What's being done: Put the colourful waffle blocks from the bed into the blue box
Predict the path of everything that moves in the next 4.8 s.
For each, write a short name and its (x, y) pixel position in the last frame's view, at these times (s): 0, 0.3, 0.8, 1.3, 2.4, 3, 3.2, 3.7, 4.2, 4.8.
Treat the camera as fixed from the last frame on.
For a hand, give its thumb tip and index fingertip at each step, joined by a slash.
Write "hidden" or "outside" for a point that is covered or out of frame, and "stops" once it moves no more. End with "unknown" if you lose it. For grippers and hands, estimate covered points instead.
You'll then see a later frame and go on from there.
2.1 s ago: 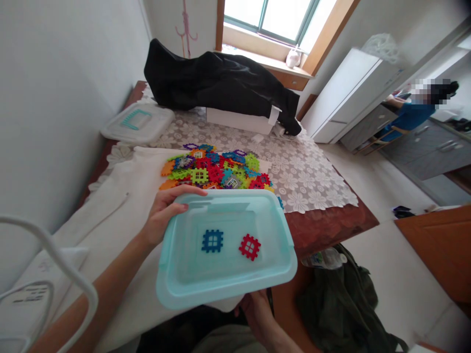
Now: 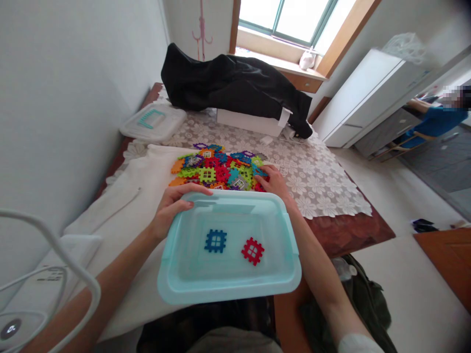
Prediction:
lime green waffle blocks: hidden hidden hidden (251, 178) (260, 196) (223, 237) stops
yellow waffle block: hidden hidden hidden hidden hidden hidden (257, 184) (265, 180) (274, 193) (255, 234)
orange window waffle block: hidden hidden hidden hidden hidden hidden (259, 173) (264, 165) (267, 180) (266, 191)
right hand: (254, 175)/(255, 168) (255, 175)/(256, 164) (249, 179)/(250, 170) (252, 178)/(246, 170) (277, 176)/(266, 173) (256, 176)/(254, 177) (258, 172)/(254, 175) (267, 163)/(263, 167) (276, 171)/(271, 174) (273, 180)/(269, 183)

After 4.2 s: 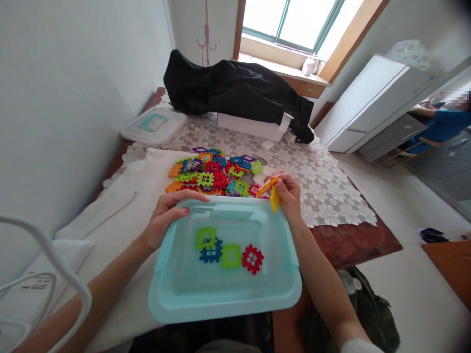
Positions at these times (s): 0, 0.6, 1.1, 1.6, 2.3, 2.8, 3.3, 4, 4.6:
yellow waffle block: (274, 200) (254, 244) stops
orange window waffle block: (266, 187) (266, 199) (267, 205) (264, 211) (246, 232) stops
bunch of blue, orange and yellow waffle blocks: hidden hidden hidden hidden hidden (283, 210) (284, 206) (273, 182) (271, 184)
right hand: (276, 179)/(271, 182) (272, 189)/(268, 191) (268, 193)/(264, 193) (265, 199)/(266, 196) (268, 187)/(270, 178) (281, 209)/(283, 194) (279, 216)/(278, 208) (272, 207)/(272, 204) (271, 197)/(270, 192)

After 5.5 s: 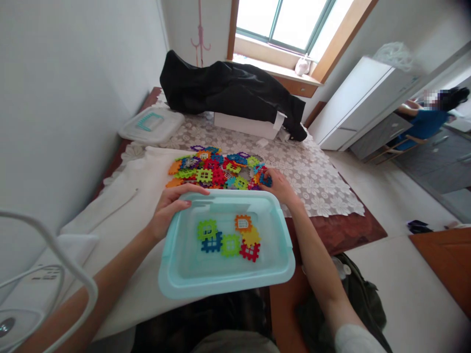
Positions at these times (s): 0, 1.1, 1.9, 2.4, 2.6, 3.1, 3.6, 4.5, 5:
bunch of blue, orange and yellow waffle blocks: (263, 178) (268, 179) (244, 218) (227, 238) stops
bunch of red, green and blue waffle blocks: hidden hidden hidden (260, 170) (260, 171) (270, 169) (271, 175) (253, 183) (254, 180)
right hand: (261, 185)/(263, 181) (264, 185)/(261, 176) (281, 199)/(251, 184) (272, 172)/(270, 160) (262, 177)/(259, 165) (269, 172)/(268, 164) (263, 172)/(264, 167) (244, 185)/(244, 175) (246, 181)/(245, 177)

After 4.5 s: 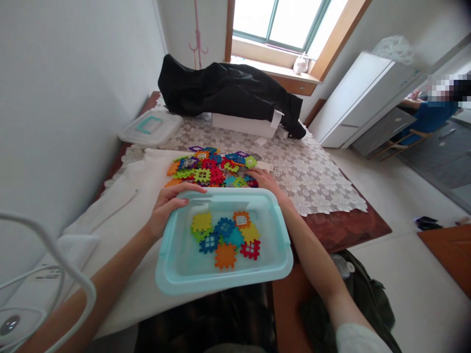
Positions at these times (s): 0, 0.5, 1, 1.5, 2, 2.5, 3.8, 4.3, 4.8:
bunch of red, green and blue waffle blocks: (252, 181) (252, 178) (251, 180) (251, 181) (252, 181) (249, 181) (233, 235) stops
bunch of teal, red, purple and grey waffle blocks: hidden hidden hidden hidden hidden hidden hidden (246, 181) (260, 185)
right hand: (243, 184)/(243, 174) (245, 180)/(244, 175) (249, 168)/(248, 174) (254, 178)/(252, 171) (254, 188)/(250, 175) (250, 186)/(248, 177) (247, 173)/(243, 173) (235, 184)/(237, 180) (254, 197)/(253, 195)

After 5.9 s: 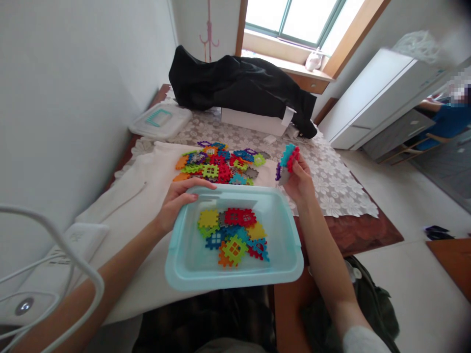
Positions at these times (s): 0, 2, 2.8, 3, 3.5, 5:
bunch of teal, red, purple and grey waffle blocks: (287, 163) (228, 228) stops
bunch of teal, green and grey waffle blocks: (238, 179) (245, 177) (275, 166) (267, 182) (262, 211) (258, 225)
right hand: (288, 161)/(287, 156) (247, 183)/(254, 180) (274, 169)/(275, 171) (269, 183)/(274, 179) (271, 196)/(271, 197) (248, 181)/(252, 173)

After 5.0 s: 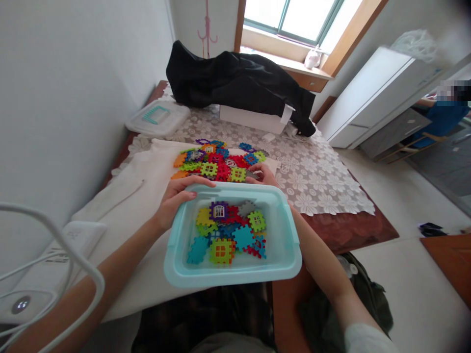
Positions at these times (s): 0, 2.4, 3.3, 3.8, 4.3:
bunch of grey and blue waffle blocks: (252, 176) (247, 247) stops
bunch of orange, green and red waffle blocks: (238, 174) hidden (271, 179) (272, 182) (266, 190)

